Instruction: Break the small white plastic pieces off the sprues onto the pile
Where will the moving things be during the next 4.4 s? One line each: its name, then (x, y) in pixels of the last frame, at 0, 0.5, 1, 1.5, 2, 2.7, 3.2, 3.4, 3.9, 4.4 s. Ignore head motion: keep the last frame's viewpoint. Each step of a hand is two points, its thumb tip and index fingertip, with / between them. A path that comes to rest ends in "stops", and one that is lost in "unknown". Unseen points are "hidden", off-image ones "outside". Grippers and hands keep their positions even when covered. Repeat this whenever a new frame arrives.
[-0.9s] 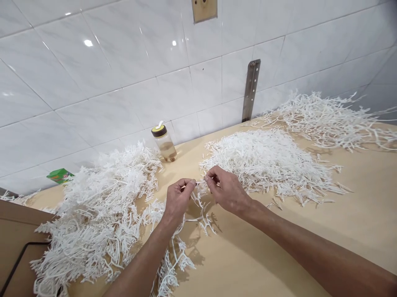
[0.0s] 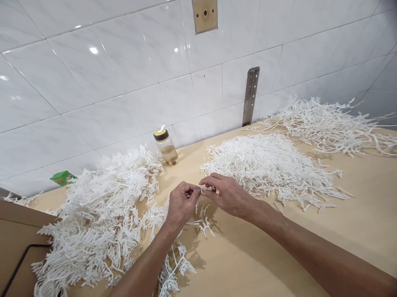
small white branched plastic sprue: (201, 192) (201, 193) (199, 192) (199, 192) (198, 195) (200, 200) (199, 203) (200, 203) (194, 194) (198, 196)
left hand: (199, 190)/(201, 192) (201, 188)/(200, 192) (201, 188)/(200, 190) (200, 188)/(199, 188) (202, 195)/(205, 195) (200, 195)/(203, 200) (195, 198)/(199, 202) (195, 196)/(199, 199) (199, 188)/(197, 191) (199, 191)/(200, 194)
right hand: (204, 191)/(201, 187) (208, 186)/(207, 189) (204, 186)/(206, 189) (207, 188)/(206, 188) (204, 191)/(200, 194) (208, 193)/(206, 198) (207, 192)/(204, 197) (218, 178)/(218, 182) (217, 176)/(216, 179) (206, 191)/(205, 194)

